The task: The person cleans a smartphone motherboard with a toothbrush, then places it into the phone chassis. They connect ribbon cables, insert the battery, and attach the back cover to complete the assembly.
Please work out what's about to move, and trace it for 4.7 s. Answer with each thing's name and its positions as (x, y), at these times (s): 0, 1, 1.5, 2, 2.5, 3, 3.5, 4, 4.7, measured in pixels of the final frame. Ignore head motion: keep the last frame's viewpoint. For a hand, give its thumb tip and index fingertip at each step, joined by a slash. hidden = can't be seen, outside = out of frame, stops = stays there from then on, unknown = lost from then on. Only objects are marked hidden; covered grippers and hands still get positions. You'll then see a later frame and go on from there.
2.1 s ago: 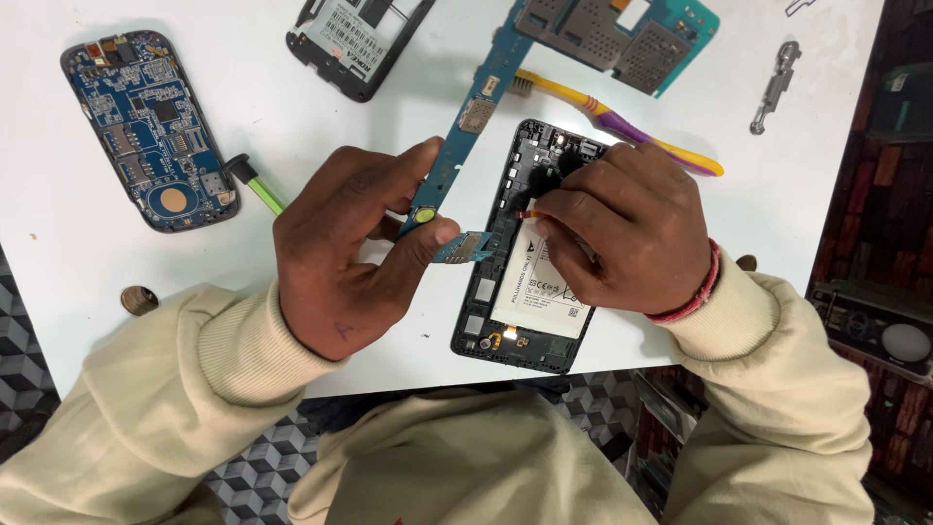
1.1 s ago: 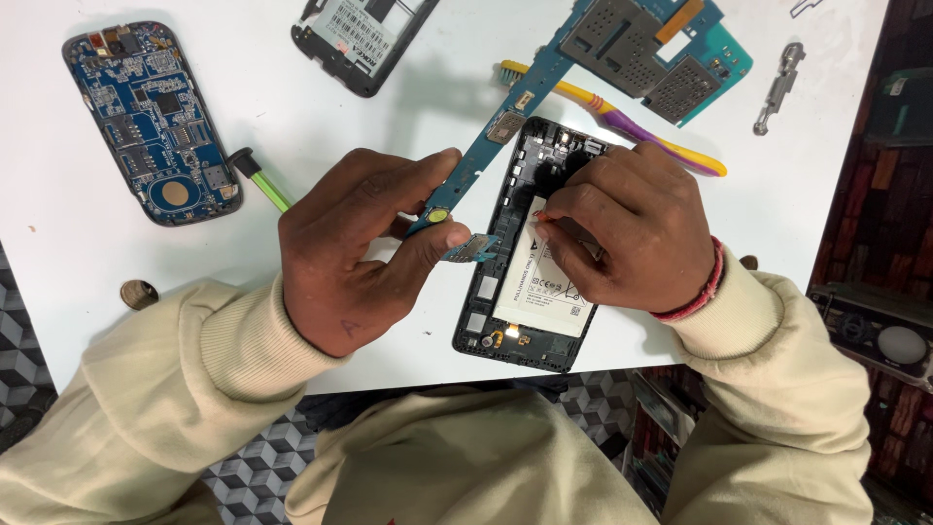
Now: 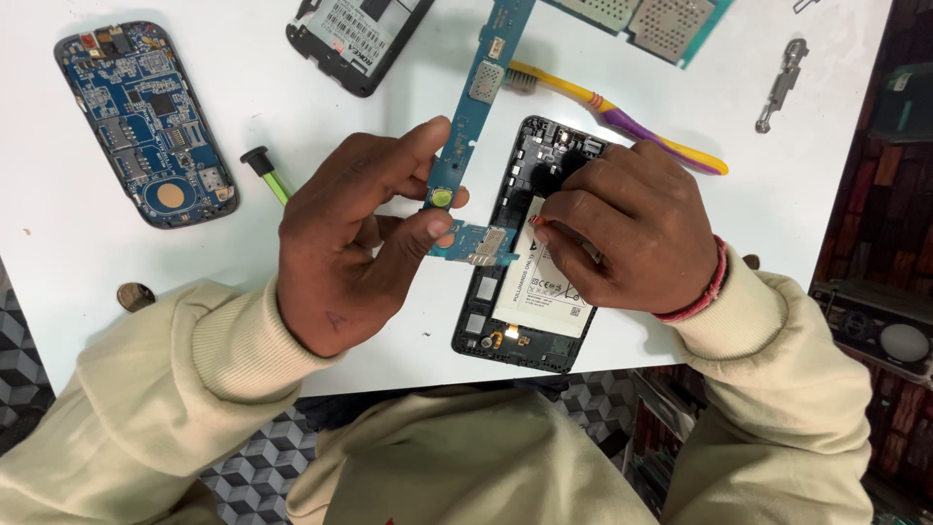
teal motherboard: (493, 55) (526, 118) (523, 104) (516, 132) (501, 104) (557, 125) (527, 210) (523, 197) (521, 195)
left hand: (446, 218)/(434, 133) (432, 248)/(471, 158) (427, 247)/(462, 158) (419, 270)/(465, 149) (421, 256)/(452, 142) (460, 268)/(489, 169) (472, 309)/(511, 187) (479, 317)/(499, 264) (481, 365)/(498, 311)
right hand: (546, 227)/(551, 219) (537, 224)/(555, 211) (608, 161)/(634, 130) (601, 179)/(606, 159) (545, 227)/(534, 214) (603, 201)/(680, 123) (548, 207)/(564, 141) (548, 185)/(552, 136) (557, 178)/(548, 145)

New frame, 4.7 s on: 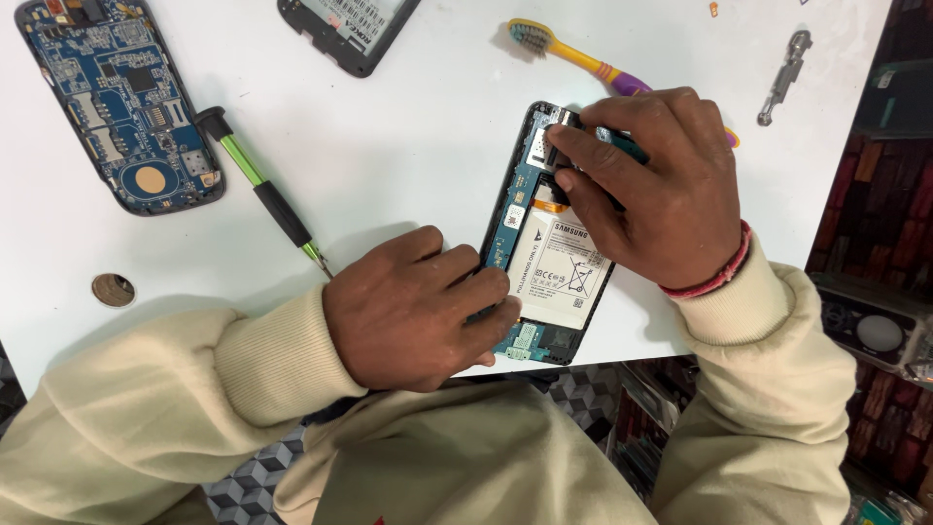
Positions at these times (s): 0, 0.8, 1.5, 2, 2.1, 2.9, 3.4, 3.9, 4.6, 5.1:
teal motherboard: (523, 187) (520, 187) (521, 190) (524, 187) (523, 186) (527, 184) (489, 170) (502, 166) stops
black phone chassis with battery: (554, 236) (554, 236) (554, 236) (554, 236) (554, 236) (560, 238) (533, 227) stops
left hand: (479, 361)/(498, 306) (448, 361)/(486, 317) (470, 343)/(506, 280) (469, 345)/(511, 237) (469, 344)/(510, 233) (472, 349)/(505, 236) (506, 340)/(497, 190) (501, 339)/(492, 187) (509, 332)/(499, 181) (495, 352)/(520, 192)
right hand: (561, 170)/(555, 135) (542, 206)/(568, 165) (505, 349)/(566, 316) (511, 266)/(558, 193) (504, 261)/(551, 158) (515, 258)/(560, 144) (513, 320)/(517, 174) (608, 271)/(735, 122) (584, 270)/(593, 147) (522, 297)/(544, 170)

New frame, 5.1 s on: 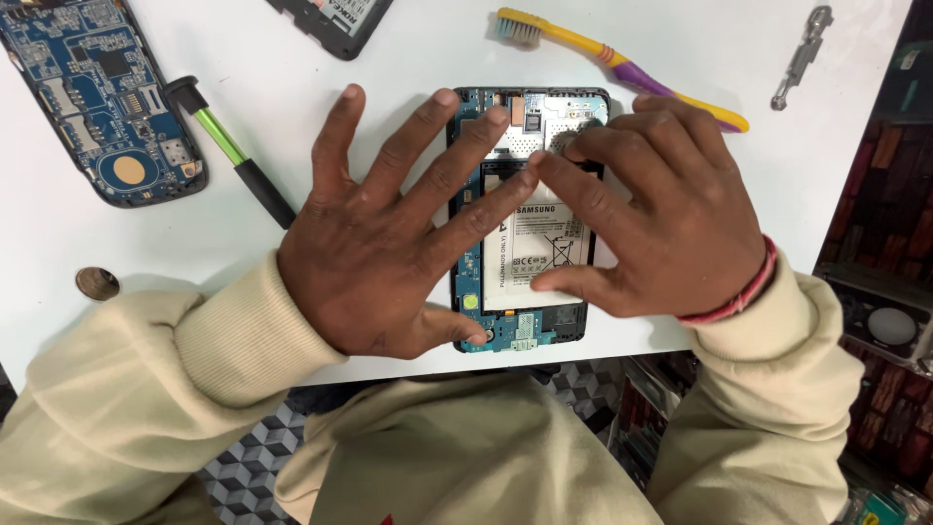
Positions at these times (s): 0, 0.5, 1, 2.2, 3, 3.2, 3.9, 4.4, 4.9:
teal motherboard: (503, 149) (494, 146) (510, 176) stops
left hand: (495, 345)/(520, 180) (512, 338)/(533, 188) (496, 334)/(524, 198) (428, 181)/(463, 171) (499, 262)/(505, 102) (497, 289)/(512, 116) (484, 308)/(520, 137) (485, 300)/(514, 176) (489, 303)/(521, 178)
right hand: (522, 288)/(544, 155) (502, 346)/(492, 200) (545, 244)/(565, 147) (686, 101)/(654, 67) (597, 160)/(629, 69) (625, 148)/(640, 61) (562, 188)/(567, 120) (557, 190)/(566, 115) (554, 190)/(565, 123)

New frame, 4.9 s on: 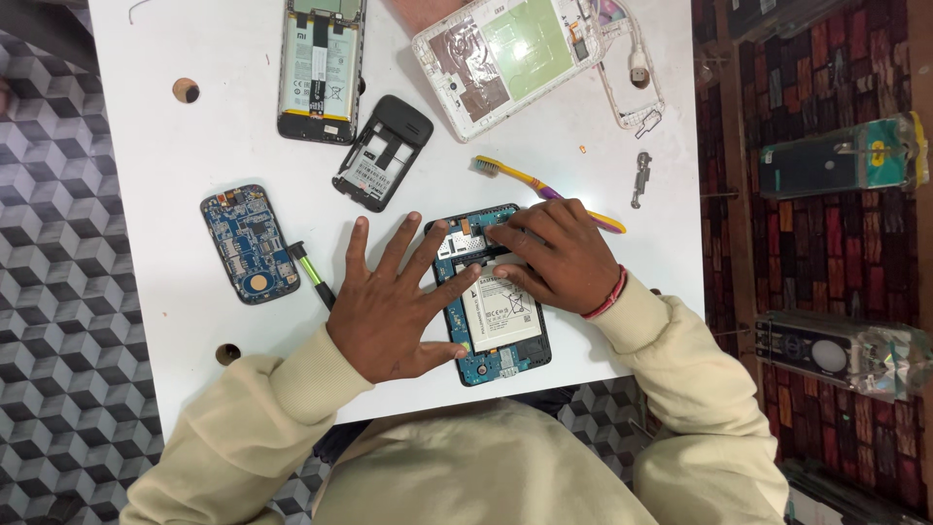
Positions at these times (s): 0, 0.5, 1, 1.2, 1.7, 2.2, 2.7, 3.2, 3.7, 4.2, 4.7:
left hand: (466, 356)/(474, 268) (469, 355)/(475, 266) (463, 319)/(455, 253) (466, 336)/(459, 255) (466, 345)/(458, 251) (464, 339)/(455, 246) (460, 341)/(455, 246) (462, 339)/(456, 248) (467, 332)/(459, 251) (467, 323)/(458, 248) (465, 316)/(452, 243)
right hand: (496, 273)/(494, 232) (573, 206)/(560, 187) (542, 239)/(535, 221) (519, 273)/(525, 243) (473, 385)/(511, 299) (475, 382)/(513, 294) (474, 381)/(503, 300) (479, 371)/(500, 305) (485, 371)/(502, 303) (512, 324)/(520, 303) (445, 149)/(448, 122)

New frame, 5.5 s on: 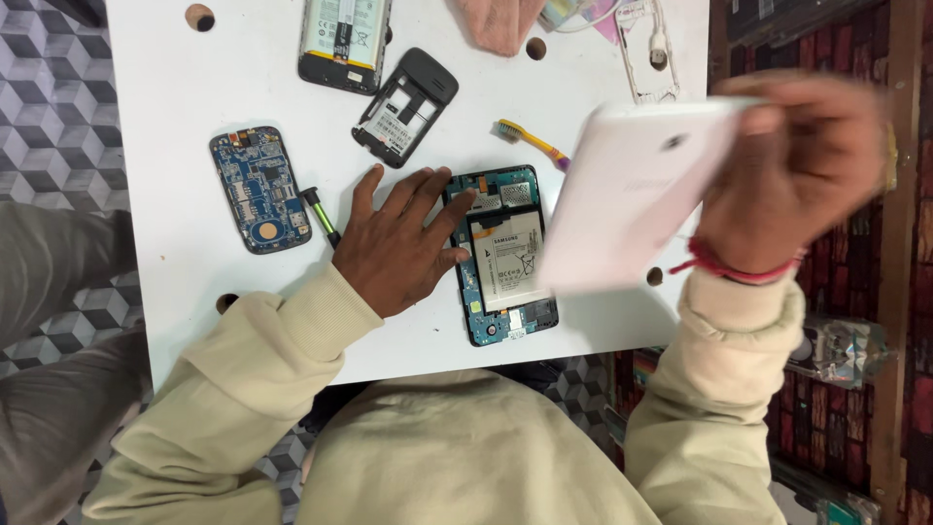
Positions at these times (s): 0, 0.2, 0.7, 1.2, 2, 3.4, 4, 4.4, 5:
white Samsung back cover: (639, 194) (591, 269) (684, 231) (772, 293) (751, 286) (511, 250) (501, 256) (504, 256) (506, 264)
left hand: (464, 257)/(466, 196) (466, 261)/(465, 196) (461, 250)/(466, 203) (374, 288)/(349, 185) (361, 296)/(345, 206) (463, 231)/(448, 180) (463, 241)/(452, 178) (463, 246)/(449, 178) (438, 224)/(460, 183)
right hand: (758, 103)/(765, 98) (618, 171)/(611, 165) (762, 175)/(763, 169) (836, 213)/(788, 197) (837, 210)/(778, 195) (512, 148)/(527, 150) (482, 199)/(503, 164) (498, 295)/(505, 212) (500, 375)/(518, 299)

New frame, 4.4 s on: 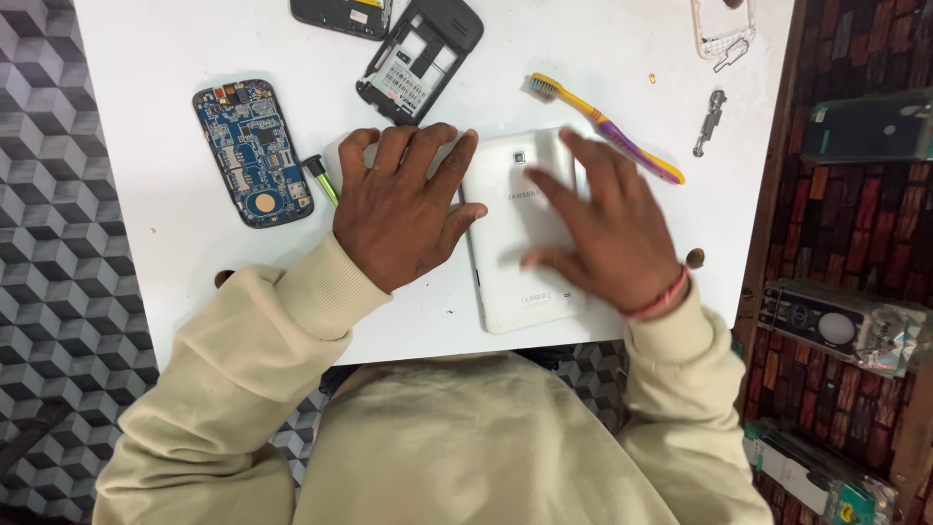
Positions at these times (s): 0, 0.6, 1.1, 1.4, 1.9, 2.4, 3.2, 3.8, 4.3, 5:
black phone chassis with battery: (476, 255) (476, 255) (476, 255) (476, 255) (476, 255) (476, 255) (476, 255) (517, 227) stops
white Samsung back cover: (525, 229) (526, 238) (543, 240) (536, 241) (613, 231) (736, 226) (730, 220) (722, 224) stops
left hand: (479, 215)/(467, 138) (453, 191)/(479, 145) (454, 194)/(485, 146) (467, 205)/(489, 147) (480, 233)/(497, 157) (506, 349)/(533, 287) (514, 348)/(532, 289) (511, 313)/(507, 206) (518, 305)/(513, 189) (492, 319)/(518, 196)
right hand: (515, 271)/(528, 179) (512, 353)/(537, 275) (550, 356)/(568, 285) (517, 354)/(548, 291) (643, 348)/(649, 288) (796, 332)/(805, 261) (805, 315)/(798, 249) (796, 314)/(784, 252) (788, 303)/(781, 254) (788, 301)/(788, 251)

